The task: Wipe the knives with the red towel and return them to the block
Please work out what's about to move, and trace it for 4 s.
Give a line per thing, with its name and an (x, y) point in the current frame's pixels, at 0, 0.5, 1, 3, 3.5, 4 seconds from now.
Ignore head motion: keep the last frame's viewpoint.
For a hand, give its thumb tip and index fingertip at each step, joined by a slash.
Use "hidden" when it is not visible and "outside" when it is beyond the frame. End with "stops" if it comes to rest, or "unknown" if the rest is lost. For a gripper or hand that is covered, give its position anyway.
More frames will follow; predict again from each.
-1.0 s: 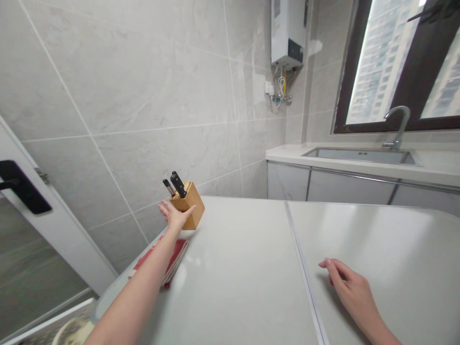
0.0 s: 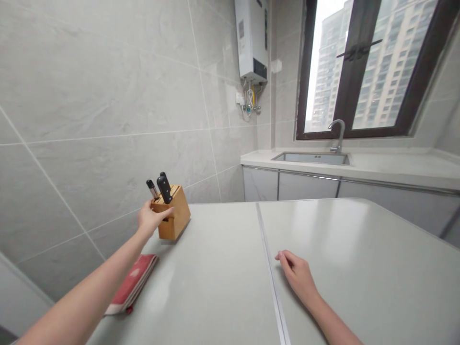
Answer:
wooden knife block: (173, 214) (260, 209) (286, 217) (282, 213) stops
red patterned towel: (132, 283) (132, 283) (132, 283) (121, 283) stops
knife with steel and black handle: (153, 191) (240, 178) (275, 187) stops
left hand: (173, 208)/(158, 200) (262, 202)/(246, 189) (297, 209)/(276, 195) (144, 261)/(146, 256) unknown

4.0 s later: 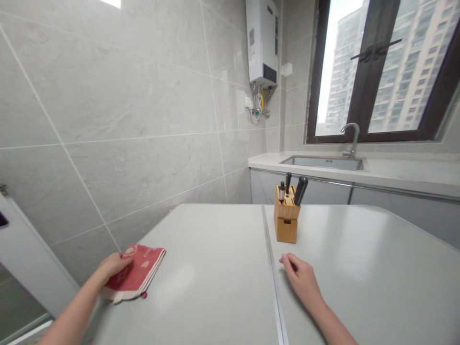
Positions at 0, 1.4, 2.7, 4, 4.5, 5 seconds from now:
red patterned towel: (135, 271) (255, 261) (248, 254) (250, 255) stops
left hand: (134, 256)/(127, 262) (242, 264)/(247, 254) (239, 277)/(247, 257) (245, 275)/(245, 271) (238, 264)/(246, 263) (233, 260)/(239, 260)

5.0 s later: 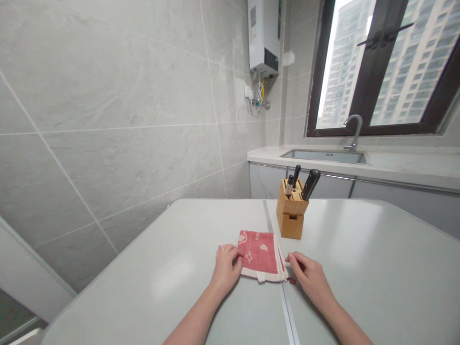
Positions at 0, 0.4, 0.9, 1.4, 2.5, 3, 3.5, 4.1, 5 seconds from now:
left hand: (239, 259)/(245, 259) (242, 260)/(248, 259) (246, 262)/(251, 259) (250, 268)/(257, 258) unknown
right hand: (290, 257)/(288, 267) (289, 257)/(284, 264) (281, 265)/(274, 266) (284, 261)/(280, 263) (287, 260)/(286, 265) (288, 261)/(285, 264) (286, 261)/(284, 264) (280, 269)/(276, 263) (285, 278)/(285, 277)

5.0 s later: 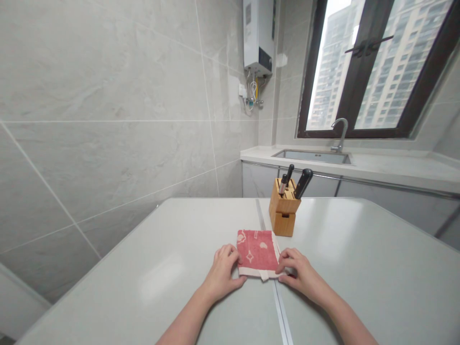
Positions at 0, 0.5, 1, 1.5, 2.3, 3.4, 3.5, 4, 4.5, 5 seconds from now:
knife with steel and black handle: (282, 185) (282, 185) (282, 185) (282, 185) (282, 185) (282, 185) (282, 185) (282, 186) (289, 175) (255, 244)
left hand: (244, 277)/(242, 265) (244, 277)/(243, 263) (242, 272)/(244, 267) (242, 276)/(245, 271) (241, 279)/(247, 274) (241, 273)/(249, 263) (240, 274)/(249, 262) (239, 266)/(243, 253) (236, 261)/(239, 248) (236, 257)/(241, 269)
right hand: (279, 276)/(279, 275) (282, 260)/(281, 264) (282, 260)/(282, 263) (281, 275)/(283, 274) (275, 270)/(268, 253) (281, 217)/(276, 204) (282, 199)/(278, 183) (283, 181)/(277, 177) (295, 181)/(289, 173) (259, 274)/(248, 267)

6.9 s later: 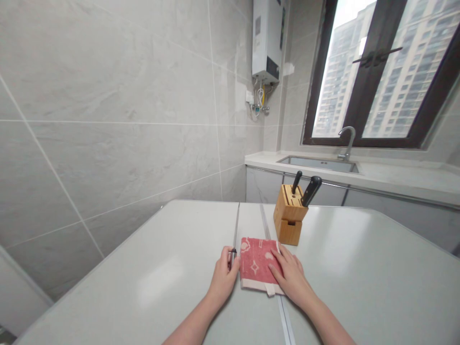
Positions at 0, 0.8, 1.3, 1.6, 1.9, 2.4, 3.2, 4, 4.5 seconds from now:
red patterned towel: (259, 264) (260, 263) (262, 263) (263, 263) (264, 263) (264, 262) (265, 264) (272, 266) (271, 268)
knife with steel and black handle: (234, 244) (237, 243) (238, 243) (241, 243) (244, 245) (244, 244) (248, 247) (265, 259) (261, 253)
left hand: (238, 257)/(237, 255) (240, 258)/(239, 255) (241, 259)/(240, 255) (242, 261)/(241, 256) (244, 263)/(243, 260) (244, 264)/(243, 260) (245, 266)/(246, 260) (254, 278)/(250, 280) (250, 267)/(244, 274)
right hand: (272, 264)/(271, 251) (276, 260)/(272, 243) (275, 258)/(289, 236) (275, 257)/(286, 238) (275, 256)/(283, 238) (279, 254)/(279, 251) (275, 254)/(277, 259) (280, 256)/(272, 250) (282, 254)/(270, 248)

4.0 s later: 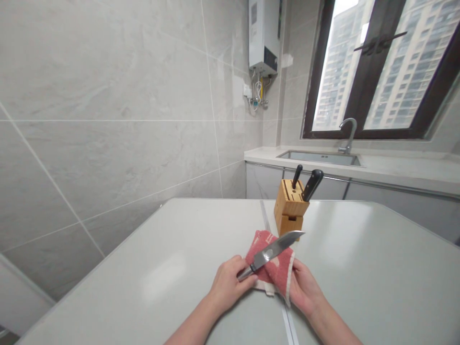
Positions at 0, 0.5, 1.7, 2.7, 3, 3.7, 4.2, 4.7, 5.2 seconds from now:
knife with steel and black handle: (266, 256) (261, 250) (269, 257) (270, 253) (282, 258) (286, 257) (287, 258) (291, 256) (291, 256)
left hand: (254, 276)/(251, 278) (250, 265)/(244, 272) (256, 278)/(253, 278) (255, 276)/(259, 274) (257, 280)/(261, 278) (256, 274)/(259, 275) stops

